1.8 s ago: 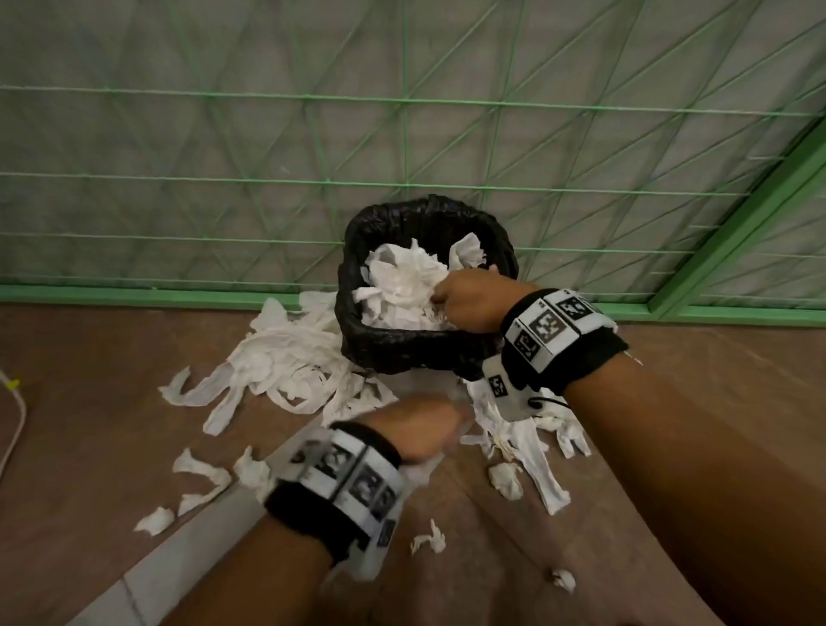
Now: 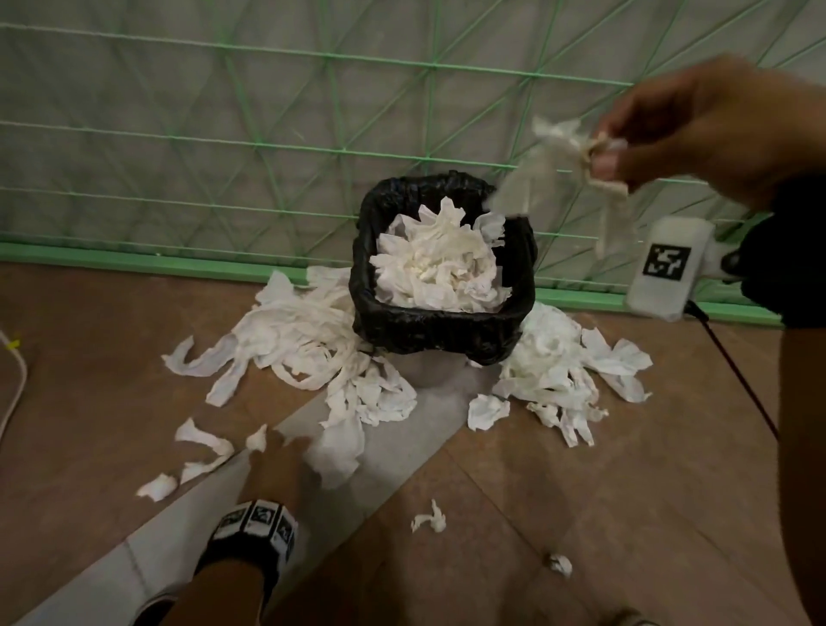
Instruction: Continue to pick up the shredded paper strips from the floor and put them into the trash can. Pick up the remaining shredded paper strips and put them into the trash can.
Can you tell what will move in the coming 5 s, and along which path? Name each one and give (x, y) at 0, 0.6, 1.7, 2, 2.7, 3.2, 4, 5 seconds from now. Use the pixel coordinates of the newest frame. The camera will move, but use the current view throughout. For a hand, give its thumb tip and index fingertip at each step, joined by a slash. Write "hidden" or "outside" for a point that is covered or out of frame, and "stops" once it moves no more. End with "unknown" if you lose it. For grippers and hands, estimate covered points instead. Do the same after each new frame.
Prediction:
long white paper strip: (555, 168) (500, 212) (492, 193) stops
small white paper scrap: (257, 439) (267, 348) hidden hidden hidden hidden hidden hidden
small twisted paper scrap: (431, 519) (431, 519) (419, 506) (467, 472) (500, 209) hidden hidden hidden
bunch of torn paper strips: (374, 391) (374, 391) (374, 391) (383, 387) (340, 399) (417, 180) (455, 254) hidden
left hand: (292, 470)/(308, 444) (276, 358)/(289, 359) (306, 226)/(316, 221) (357, 425)/(386, 397) (342, 403)/(341, 391) (409, 198)/(411, 181) (431, 249)/(438, 248) (332, 381)/(331, 354)
right hand: (595, 172)/(584, 159) (484, 264)/(459, 274) (421, 541)/(412, 501) (468, 465)/(465, 461) (487, 218)/(481, 200) (516, 522)/(516, 493) (522, 196)/(518, 189) (579, 312)/(594, 316)

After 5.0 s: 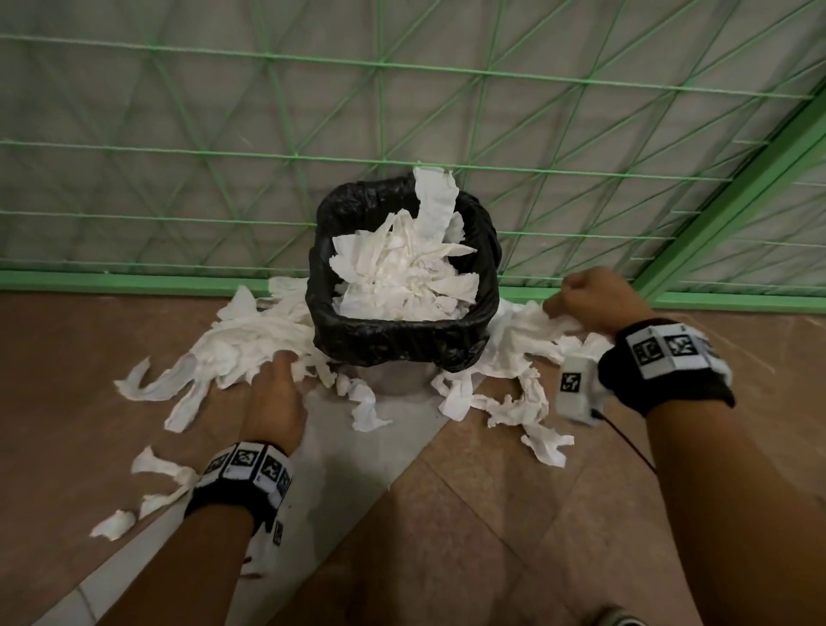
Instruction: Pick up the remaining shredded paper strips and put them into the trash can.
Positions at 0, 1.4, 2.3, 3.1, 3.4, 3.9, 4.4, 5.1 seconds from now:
narrow white paper strip: (299, 365) (406, 132) hidden hidden hidden hidden hidden hidden
pointed white paper piece: (583, 346) hidden (565, 338) (478, 237) (481, 246) stops
short white paper strip: hidden hidden hidden (311, 393) (283, 393) (351, 187) hidden hidden
wide white paper piece: (523, 332) (523, 332) (523, 332) (523, 332) (523, 332) (523, 332) (508, 335) (461, 149)
left hand: (299, 398)/(296, 369) (346, 137)/(345, 141) (407, 157)/(399, 170) (319, 433)/(324, 428) (282, 382)/(293, 373) (325, 157)/(340, 167) (392, 278)/(402, 280) (293, 373)/(280, 342)
right hand: (546, 312)/(561, 315) (569, 239)/(567, 251) (575, 355)/(576, 348) (403, 277)/(398, 290) (376, 251)/(376, 255) (558, 284)/(557, 283) (519, 345)/(516, 340) (479, 138)/(461, 121)

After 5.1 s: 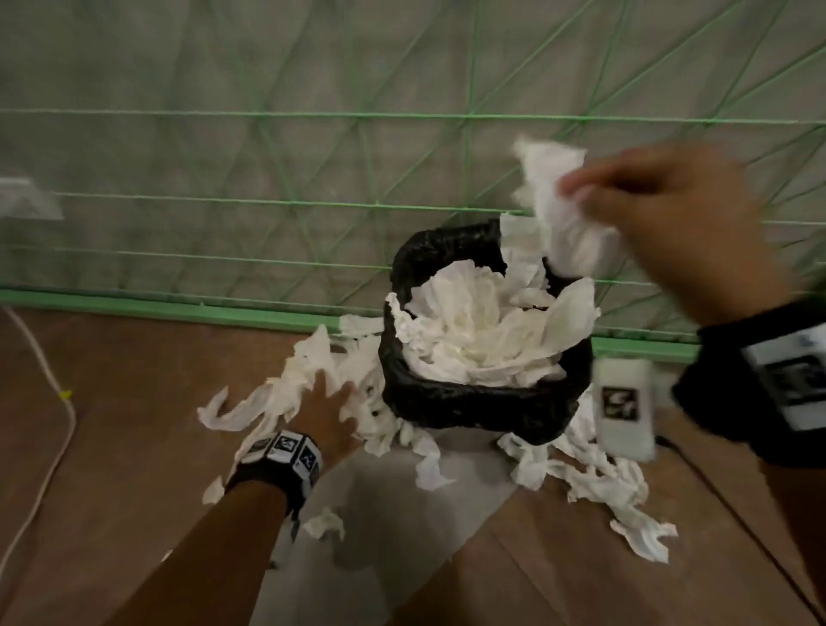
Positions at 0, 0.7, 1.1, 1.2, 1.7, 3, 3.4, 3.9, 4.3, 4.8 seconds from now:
wide white paper piece: (561, 207) (456, 306) (456, 306) (456, 306) hidden hidden hidden hidden hidden hidden
twisted white paper strip: (310, 361) (317, 368) (310, 329) (333, 269) (394, 287) (403, 281) (477, 304) hidden hidden hidden
ragged white paper strip: (635, 523) (635, 523) (604, 452) (651, 454) (690, 338) hidden hidden hidden hidden hidden
clump of shredded paper: (542, 458) (542, 458) (542, 458) (542, 458) (542, 458) (542, 458) (559, 455) (669, 340) (542, 252) (491, 344)
small crumpled paper scrap: (323, 524) (323, 524) (323, 524) (323, 524) (323, 524) (323, 524) (323, 524) (323, 524) (311, 471) (293, 386)
left hand: (357, 418)/(347, 383) (302, 373)/(297, 364) (304, 277)/(310, 281) (312, 190)/(325, 163) (460, 325)/(459, 319) (372, 289)/(385, 298) (461, 330)/(450, 352) (319, 300)/(310, 282) (353, 516)/(350, 479) (315, 378)/(312, 377)
right hand: (583, 194)/(562, 176) (633, 342)/(618, 334) (570, 480)/(595, 445) (593, 473)/(617, 450) (696, 348)/(721, 352) (603, 394)/(610, 352) (557, 422)/(563, 432) (655, 318)/(656, 304) (548, 231)/(529, 214) (502, 332)/(495, 332)

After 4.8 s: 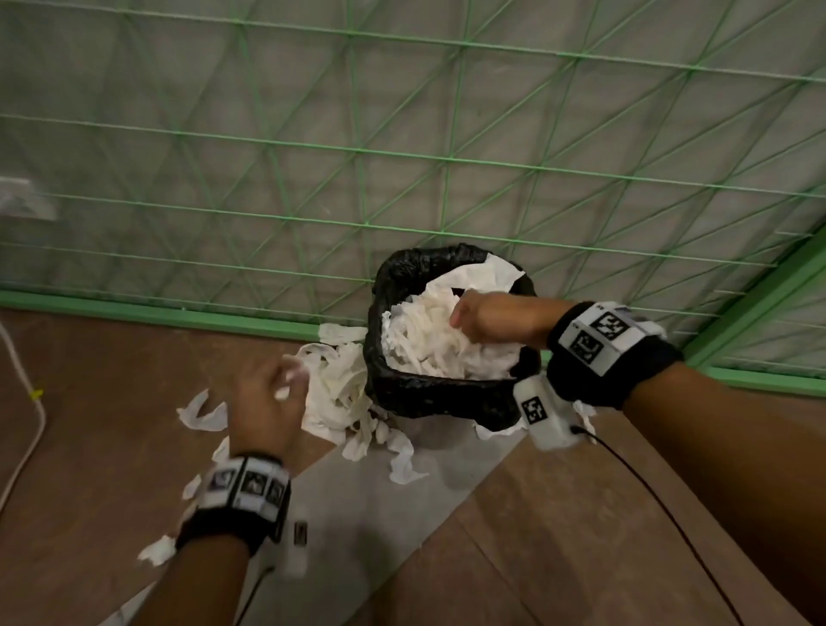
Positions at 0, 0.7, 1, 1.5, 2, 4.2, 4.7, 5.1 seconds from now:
thin white paper strip: (585, 413) (585, 413) (585, 413) (567, 373) (589, 364) hidden hidden hidden
curled white paper strip: hidden (530, 409) (530, 409) (530, 409) (530, 409) (613, 200) hidden hidden
tangled bunch of paper strips: (333, 387) (333, 387) (333, 387) (333, 387) (331, 394) (358, 435) (343, 424) (360, 274)
left hand: (307, 374)/(304, 373) (435, 355)/(443, 365) (434, 305)/(458, 318) (340, 442)/(336, 387) (311, 382)/(310, 375) (347, 424)/(337, 390) (338, 452)/(345, 439) (361, 257)/(351, 255)
right hand: (471, 335)/(465, 336) (528, 414)/(570, 397) (486, 418)/(490, 398) (547, 418)/(547, 384) (579, 360)/(580, 355) (618, 156)/(625, 138) (485, 295)/(456, 302) (381, 473)/(360, 439)

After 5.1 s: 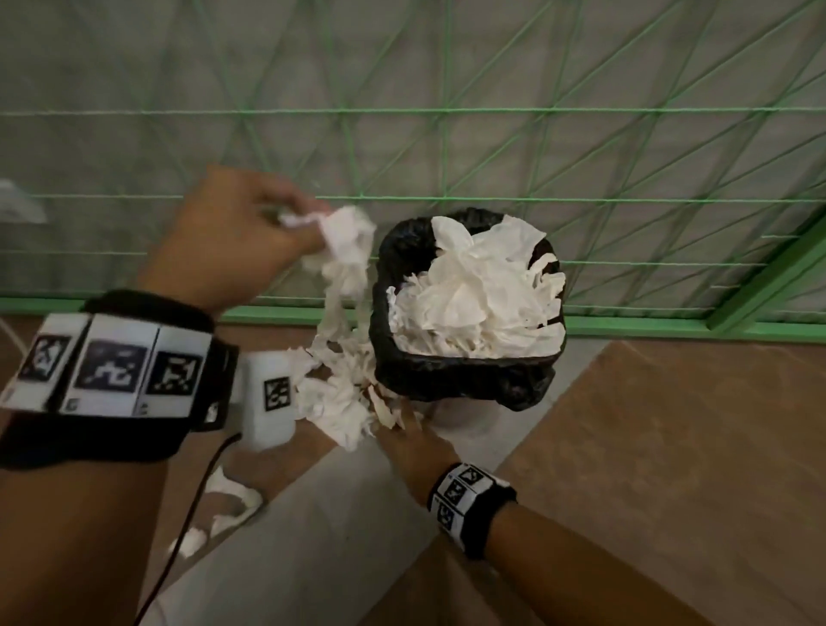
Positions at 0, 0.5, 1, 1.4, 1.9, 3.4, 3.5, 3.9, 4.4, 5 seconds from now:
tangled bunch of paper strips: (342, 252) (397, 274) (369, 266) (354, 239) hidden hidden hidden hidden hidden hidden
long forked paper strip: hidden hidden hidden hidden hidden hidden (468, 234) (491, 282) (477, 281) (461, 279)
curved white paper scrap: (235, 499) (235, 499) (235, 499) hidden hidden (247, 395) (246, 365) hidden hidden hidden
left hand: (348, 232)/(338, 230) (450, 329)/(476, 343) (320, 305)/(338, 256) (347, 257)/(352, 263) (350, 253)/(371, 248) (263, 404)/(256, 391) (271, 376)/(271, 371) (468, 321)/(480, 316) (408, 285)/(435, 290) (218, 502)/(195, 514)
right hand: (400, 457)/(376, 423) (400, 444)/(391, 435) (399, 329)/(366, 310) (463, 324)/(476, 336) (407, 335)/(385, 355) unknown

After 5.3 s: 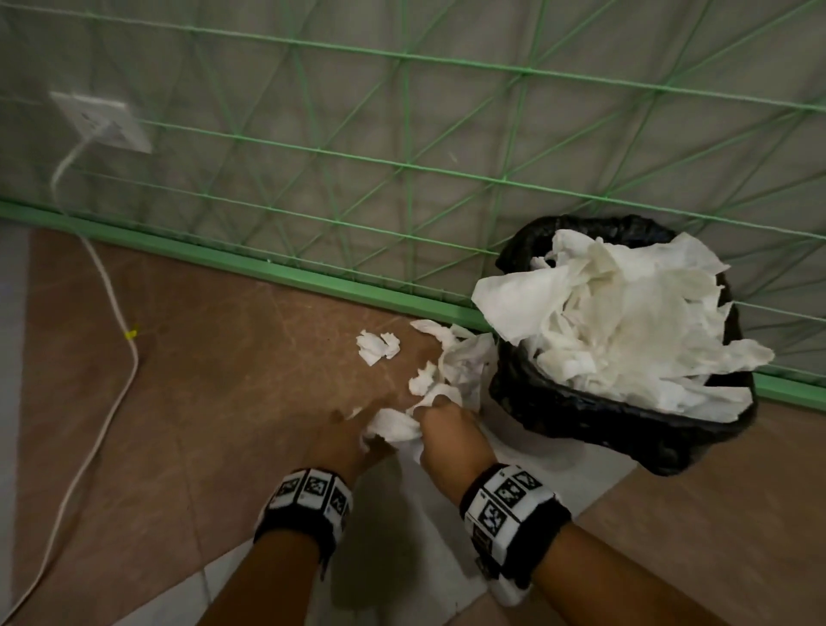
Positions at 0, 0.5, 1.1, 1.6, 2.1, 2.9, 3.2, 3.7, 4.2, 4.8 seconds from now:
small white paper wad: (368, 432) (477, 294) hidden hidden hidden hidden hidden hidden hidden hidden
broad white paper strip: (407, 419) (654, 135) (598, 298) (657, 330) stops
crinkled white paper strip: (454, 361) (454, 361) (454, 361) (454, 361) (439, 331) (425, 346) (431, 380) (440, 434) (724, 220) hidden
small folded paper scrap: (378, 346) (378, 346) (378, 346) (378, 346) (378, 346) (378, 350) (386, 348) (373, 370) (555, 289) hidden
left hand: (388, 433)/(367, 401) (442, 323)/(448, 320) (556, 332)/(546, 321) (406, 289)/(426, 280) (425, 437)/(416, 372) (375, 358)/(376, 356) (404, 373)/(403, 360) (386, 375)/(376, 357) (576, 302)/(590, 288) (596, 370)/(588, 326)
right hand: (423, 433)/(416, 421) (726, 155)/(711, 136) (639, 344)/(662, 348) (701, 260)/(674, 279) (424, 359)/(449, 319) (429, 430)/(444, 386) unknown

